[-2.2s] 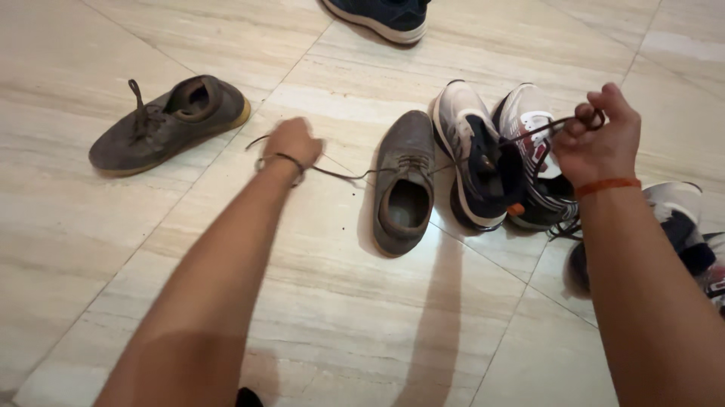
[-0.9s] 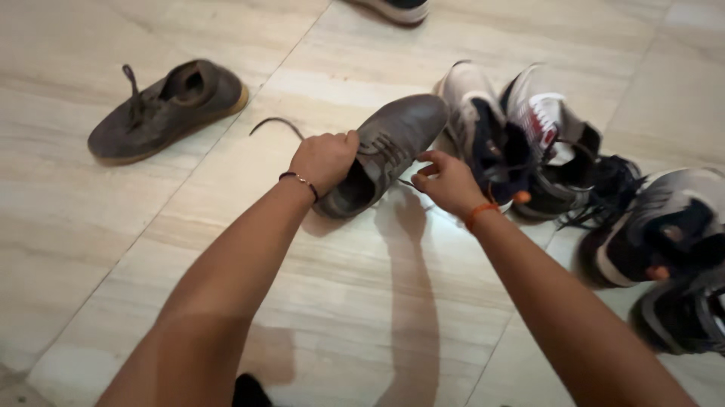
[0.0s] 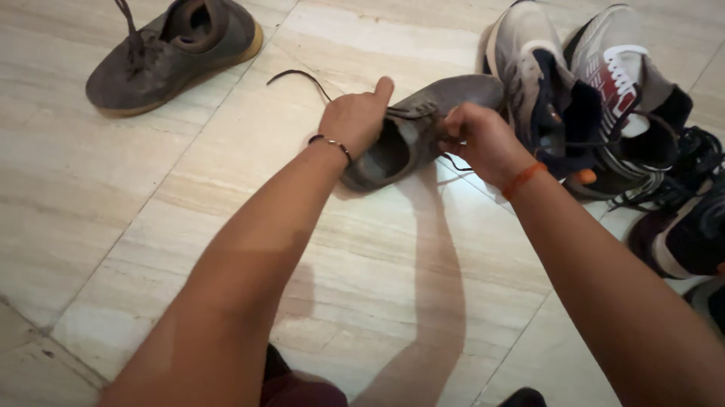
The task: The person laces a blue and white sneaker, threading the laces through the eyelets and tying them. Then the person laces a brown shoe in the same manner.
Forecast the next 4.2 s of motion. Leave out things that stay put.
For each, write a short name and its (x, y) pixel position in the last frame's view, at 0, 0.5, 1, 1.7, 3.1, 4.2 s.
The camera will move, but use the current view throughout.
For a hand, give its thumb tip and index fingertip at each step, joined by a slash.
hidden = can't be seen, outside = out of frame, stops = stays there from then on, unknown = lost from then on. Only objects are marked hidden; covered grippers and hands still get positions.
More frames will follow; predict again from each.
brown shoelace: (431, 118) (446, 106) (421, 113) (454, 89) (454, 132) (495, 90)
left hand: (373, 113)/(380, 93) (380, 110)/(388, 94) (422, 144)/(410, 133) (401, 120)/(393, 114) (409, 131)/(393, 128) (449, 125)/(447, 122)
right hand: (455, 114)/(453, 122) (496, 69)/(457, 81) (430, 95)/(430, 100) (496, 50)/(499, 77) (472, 136)/(470, 130) (566, 58)/(562, 41)

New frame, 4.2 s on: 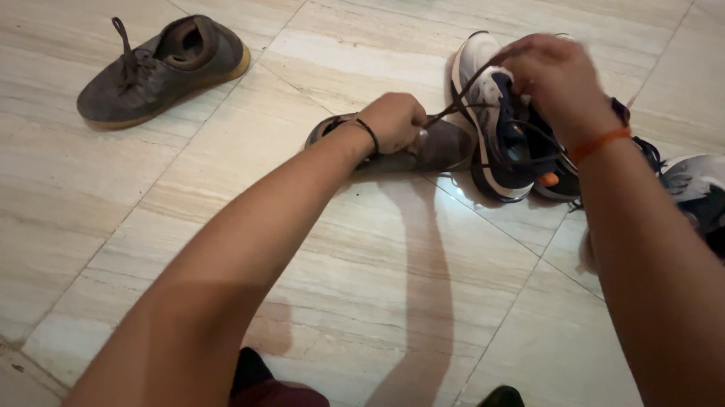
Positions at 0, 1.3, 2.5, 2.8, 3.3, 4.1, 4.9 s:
brown shoelace: (459, 102) (474, 149) (434, 130) (422, 113) (432, 81) (411, 122) (419, 125)
left hand: (421, 135)/(420, 132) (378, 165)/(368, 145) (387, 135)/(380, 133) (375, 151)/(386, 143) (376, 138)/(389, 126) (395, 148)/(387, 150) (387, 144)/(378, 135)
right hand: (515, 72)/(511, 59) (567, 25)/(566, 46) (444, 129)/(439, 124) (434, 123)/(419, 106) (477, 59)/(486, 44) (422, 128)/(423, 135) (428, 133)/(440, 138)

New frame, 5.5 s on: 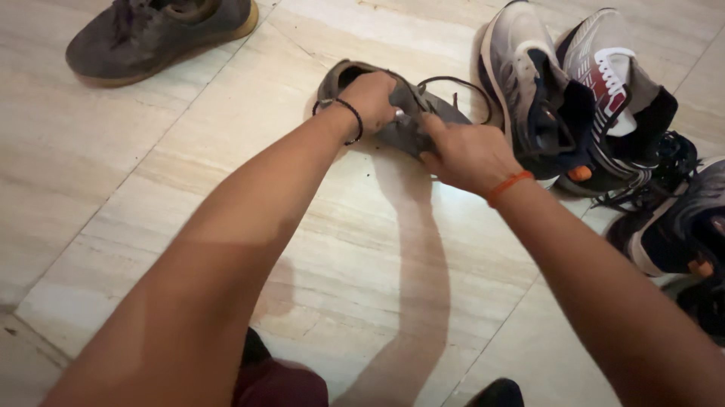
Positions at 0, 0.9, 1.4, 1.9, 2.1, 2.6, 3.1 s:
brown leather shoe: (402, 115) (421, 133) (408, 120) (408, 123) (405, 127) (383, 109) (374, 104)
brown shoelace: (442, 85) (444, 106) (468, 107) (476, 108) (448, 109) (460, 94) (477, 83)
left hand: (395, 116)/(395, 103) (408, 124)/(398, 108) (394, 113)/(398, 94) (396, 111)/(404, 94) (417, 108)/(406, 101) (369, 93)/(367, 88) (365, 90)/(355, 85)
right hand: (424, 160)/(425, 132) (477, 120)/(467, 99) (547, 86)/(546, 87) (500, 98)/(499, 92) (434, 124)/(446, 139) (560, 63)/(551, 80) (547, 101)/(567, 81)

